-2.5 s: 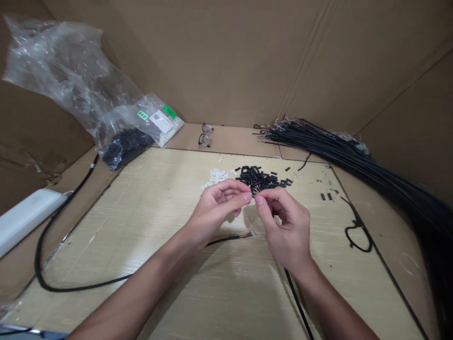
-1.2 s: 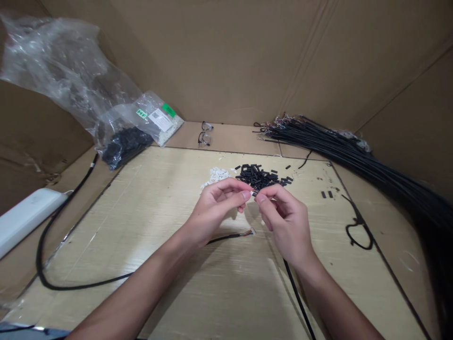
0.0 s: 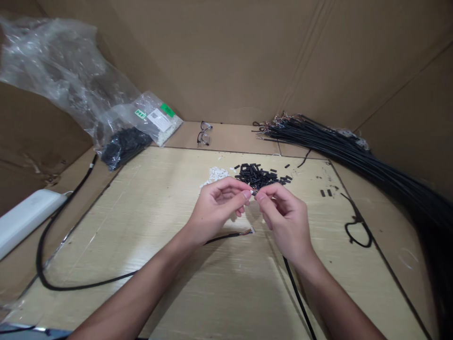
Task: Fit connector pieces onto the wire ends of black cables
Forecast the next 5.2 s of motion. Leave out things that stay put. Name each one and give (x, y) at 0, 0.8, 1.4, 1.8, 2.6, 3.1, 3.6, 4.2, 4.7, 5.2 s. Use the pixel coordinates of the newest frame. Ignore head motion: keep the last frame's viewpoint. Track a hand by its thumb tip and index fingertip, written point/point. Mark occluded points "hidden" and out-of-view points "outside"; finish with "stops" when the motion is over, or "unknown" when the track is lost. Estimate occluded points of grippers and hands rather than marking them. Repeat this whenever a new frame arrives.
left hand: (258, 195)/(253, 194) (263, 202)/(253, 197) (264, 204)/(253, 199) (264, 202)/(253, 199) (265, 202)/(251, 201) (263, 201)/(251, 201) (263, 202)/(250, 199) (259, 202)/(251, 200) (260, 200)/(251, 198) (260, 197)/(253, 198)

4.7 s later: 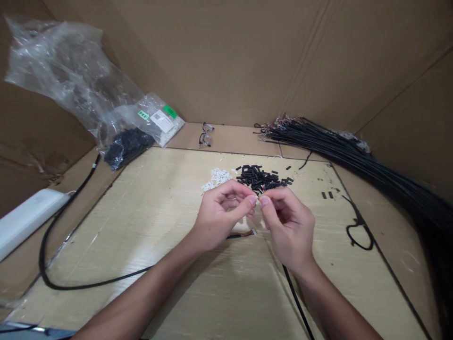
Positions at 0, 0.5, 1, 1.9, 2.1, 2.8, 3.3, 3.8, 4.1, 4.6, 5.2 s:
black cable with stripped wire ends: (289, 279) (287, 278) (287, 277) (277, 262) (277, 261) (280, 263) (276, 262) (274, 261) (274, 261) (277, 260) (271, 256)
small white connector: (256, 197) (257, 197) (255, 194) (249, 187) (253, 190) (262, 190) (263, 188) (262, 187) (263, 188) (245, 172) (243, 175)
left hand: (262, 201)/(253, 199) (262, 199)/(255, 199) (259, 195)/(251, 196) (260, 193)/(251, 197) (265, 201)/(254, 199) (265, 200)/(255, 204) (257, 193)/(250, 194) (260, 194)/(254, 195) (262, 196)/(255, 195) (250, 183)/(245, 181) (248, 188)/(247, 192)
right hand: (262, 197)/(260, 207) (262, 197)/(259, 206) (260, 196)/(258, 203) (250, 196)/(258, 195) (255, 192)/(255, 191) (263, 188)/(263, 196) (263, 188)/(264, 194) (261, 188)/(262, 194) (262, 187)/(263, 194) (251, 195)/(245, 216) (243, 206)/(245, 220)

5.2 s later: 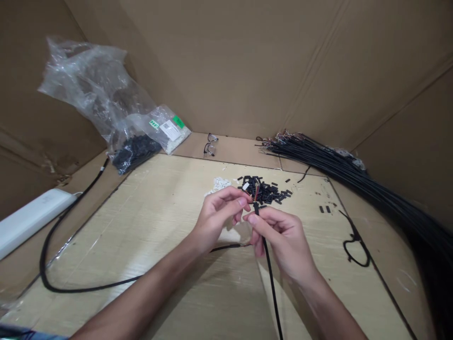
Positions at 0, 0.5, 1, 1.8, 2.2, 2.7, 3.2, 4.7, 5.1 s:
black cable with stripped wire ends: (270, 266) (265, 269) (269, 272) (270, 273) (270, 274) (275, 284) (275, 285) (275, 275) (275, 276)
small white connector: (246, 186) (240, 193) (243, 197) (241, 201) (241, 200) (240, 201) (241, 201) (252, 199) (253, 203)
left hand: (250, 199)/(249, 203) (260, 202)/(246, 205) (257, 205)/(249, 202) (258, 204)/(249, 205) (257, 203)/(249, 203) (255, 202)/(248, 203) (256, 202)/(250, 202) (263, 208)/(247, 202) (260, 206)/(249, 204)
right hand: (245, 216)/(246, 230) (243, 213)/(246, 220) (252, 206)/(256, 223) (253, 204)/(252, 212) (255, 203)/(255, 211) (250, 208)/(251, 214) (251, 208)/(252, 213) (261, 200)/(264, 205) (259, 200)/(264, 205)

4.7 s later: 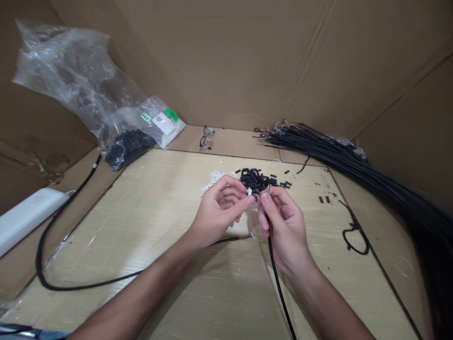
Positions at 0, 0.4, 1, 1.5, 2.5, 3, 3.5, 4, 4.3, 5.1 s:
black cable with stripped wire ends: (274, 267) (274, 268) (278, 283) (270, 266) (309, 293) (289, 306) (279, 269) (282, 271) (281, 272) (284, 279)
small white connector: (250, 192) (251, 196) (254, 197) (246, 190) (255, 206) (247, 194) hidden hidden hidden hidden
left hand: (261, 200)/(245, 195) (258, 198)/(247, 197) (256, 200)/(252, 199) (251, 189)/(243, 192) (263, 210)/(254, 210) (255, 193)/(246, 198) (252, 194)/(248, 195) (252, 197)/(249, 197) (252, 196)/(248, 197) (251, 197)/(251, 200)
right hand: (259, 192)/(263, 197) (257, 192)/(263, 197) (256, 198)/(261, 201) (254, 197)/(243, 214) unknown

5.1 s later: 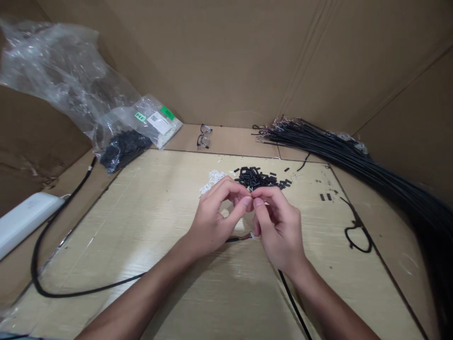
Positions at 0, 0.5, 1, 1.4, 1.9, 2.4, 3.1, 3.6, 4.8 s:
black cable with stripped wire ends: (285, 282) (282, 278) (286, 279) (287, 275) (283, 272) (279, 262) (278, 262) (278, 262) (273, 264)
right hand: (255, 198)/(249, 201) (251, 197)/(253, 201) (250, 197)/(254, 203) (253, 193)/(257, 200) (252, 196)/(258, 203) (254, 190)/(256, 197) (257, 189)/(260, 195) (259, 189)/(261, 193) (250, 193)/(251, 199)

